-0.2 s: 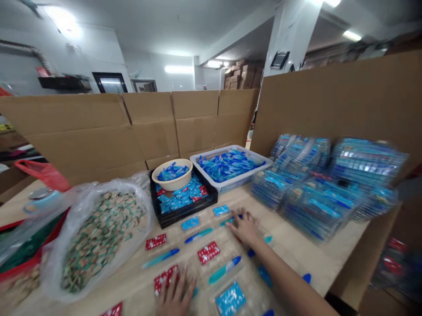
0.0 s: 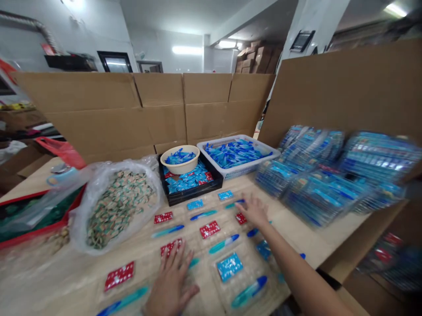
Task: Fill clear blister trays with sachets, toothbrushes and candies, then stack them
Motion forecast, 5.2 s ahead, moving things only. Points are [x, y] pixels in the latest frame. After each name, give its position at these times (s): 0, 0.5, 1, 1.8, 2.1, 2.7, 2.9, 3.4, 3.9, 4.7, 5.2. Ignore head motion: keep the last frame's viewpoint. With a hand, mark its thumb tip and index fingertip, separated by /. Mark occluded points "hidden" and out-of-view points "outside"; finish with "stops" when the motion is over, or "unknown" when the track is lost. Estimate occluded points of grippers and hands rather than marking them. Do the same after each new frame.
blue and teal toothbrush: [123, 302] [125, 309] [121, 311] stops
clear blister tray with red sachet: [124, 286] [121, 295] [130, 289] stops
left hand: [189, 288]/[189, 253] outside/[124, 283] [57, 307]/[67, 287] [98, 234]/[100, 232] [98, 235]/[103, 230] [98, 236]/[103, 229] [99, 237]/[103, 228] [102, 233]/[107, 226] [106, 234]/[113, 222] [107, 224]/[111, 223] [109, 225]/[115, 223]
right hand: [241, 205]/[246, 197] [240, 222]/[248, 212] [143, 238]/[146, 232] [108, 229]/[104, 230] [113, 228]/[109, 229] [115, 222]/[112, 224] [111, 226]/[104, 227] [113, 228]/[106, 228] [118, 229]/[111, 229] [139, 222]/[136, 223] [135, 222]/[132, 223]

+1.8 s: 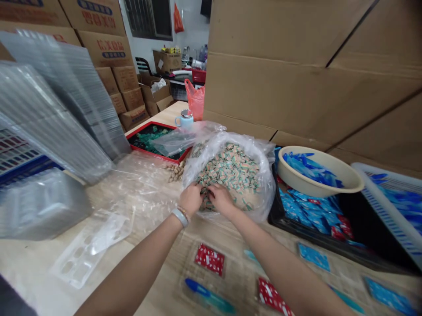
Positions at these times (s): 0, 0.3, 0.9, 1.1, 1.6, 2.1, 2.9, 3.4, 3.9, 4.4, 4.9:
left hand: [203, 193]/[202, 191] [203, 195]/[206, 192] [202, 196]/[207, 192] [204, 197]/[208, 192] [208, 197]/[213, 193] [208, 198]/[216, 191] [211, 190]/[213, 189] [212, 192]/[215, 192] [209, 189]/[211, 191] [212, 193]/[215, 192] [217, 195]/[219, 195]
right hand: [210, 194]/[204, 190] [212, 196]/[208, 193] [218, 193]/[214, 192] [215, 196]/[209, 191] [216, 198]/[210, 193] [216, 200]/[210, 195] [234, 209]/[230, 207] [232, 207]/[228, 204] [218, 204]/[215, 204] [234, 206]/[230, 205] [231, 213]/[227, 212]

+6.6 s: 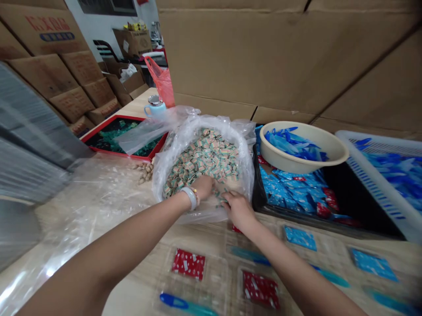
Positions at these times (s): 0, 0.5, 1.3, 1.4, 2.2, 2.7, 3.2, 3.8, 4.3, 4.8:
small stack of green and tan candies: hidden hidden [214, 194] [214, 193] [203, 243] [221, 259] [223, 264] [218, 267] [218, 268] [222, 262]
small stack of green and tan candies: hidden hidden [220, 197] [220, 197] [241, 209] [296, 283] [277, 237] [275, 249] [275, 244] [275, 244]
left hand: [213, 191]/[214, 188] [216, 189]/[219, 183] [212, 197]/[218, 197] [213, 197]/[219, 197] [208, 252]/[211, 247] [222, 286]/[224, 287] [222, 284]/[225, 287] [221, 283]/[221, 279] [217, 291]/[218, 289] [219, 283]/[219, 280]
right hand: [224, 202]/[221, 200] [225, 202]/[218, 199] [223, 202]/[218, 200] [223, 202]/[218, 199] [237, 213]/[237, 208] [299, 292]/[294, 276] [279, 239]/[269, 231] [270, 254]/[263, 246] [227, 271]/[224, 273] [248, 280]/[244, 286]

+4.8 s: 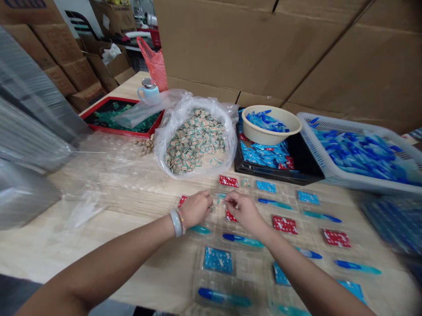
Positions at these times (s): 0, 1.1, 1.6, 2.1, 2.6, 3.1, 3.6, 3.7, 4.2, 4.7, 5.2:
left hand: [209, 209]/[209, 209] [211, 208]/[213, 210] [232, 188]/[233, 187] [244, 182]/[245, 186] [239, 176]/[237, 178] [194, 144]/[191, 144] [194, 154]/[198, 152] [196, 151]/[197, 153] [198, 158]/[200, 155] [199, 159]/[200, 161] [192, 155]/[194, 156]
right hand: [228, 202]/[225, 206] [217, 210]/[215, 211] [253, 183]/[250, 183] [253, 185]/[246, 184] [254, 179]/[248, 177] [215, 146]/[213, 147] [212, 156]/[211, 158] [211, 153]/[209, 157] [210, 157]/[206, 156] [204, 162]/[202, 165] [202, 159]/[203, 160]

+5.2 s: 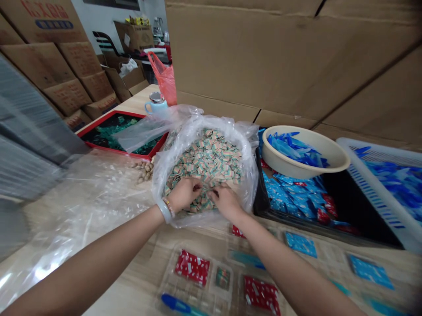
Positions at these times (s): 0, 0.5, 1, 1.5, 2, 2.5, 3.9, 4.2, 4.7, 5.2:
left hand: [199, 190]/[202, 192] [204, 197]/[208, 197] [210, 198]/[213, 198] [213, 201]/[216, 201] [210, 198]/[215, 199] [212, 198]/[214, 199] [216, 195]/[217, 196] [215, 202]/[219, 203] [216, 202]/[222, 191] [204, 186]/[202, 182]
right hand: [212, 194]/[212, 194] [218, 197]/[211, 192] [221, 199]/[214, 193] [222, 202]/[217, 201] [218, 203]/[215, 199] [221, 199]/[215, 199] [225, 204]/[219, 202] [224, 204]/[219, 198] [224, 206]/[217, 202] [222, 202]/[217, 202]

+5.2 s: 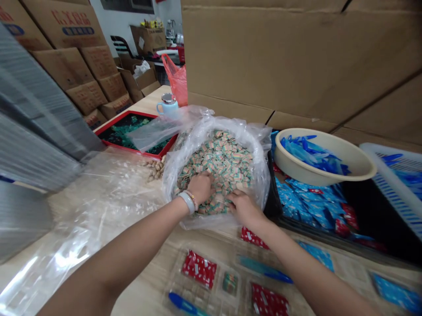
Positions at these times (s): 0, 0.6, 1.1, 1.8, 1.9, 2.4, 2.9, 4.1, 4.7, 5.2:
small stack of green and tan candies: hidden hidden hidden [223, 193] [223, 195] [226, 196] [239, 262] outside stops
small stack of green and tan candies: hidden hidden hidden [228, 202] [228, 202] [232, 197] [311, 248] outside outside outside
left hand: [213, 187]/[211, 183] [222, 193]/[222, 192] [222, 201]/[228, 196] [221, 201]/[227, 195] [221, 202]/[225, 199] [225, 203]/[226, 199] [242, 264]/[237, 262] outside outside outside
right hand: [231, 204]/[226, 204] [235, 201]/[228, 196] [232, 206]/[225, 203] [233, 207]/[224, 203] [233, 207]/[224, 204] [234, 203]/[228, 199] [307, 251]/[304, 243] outside outside outside

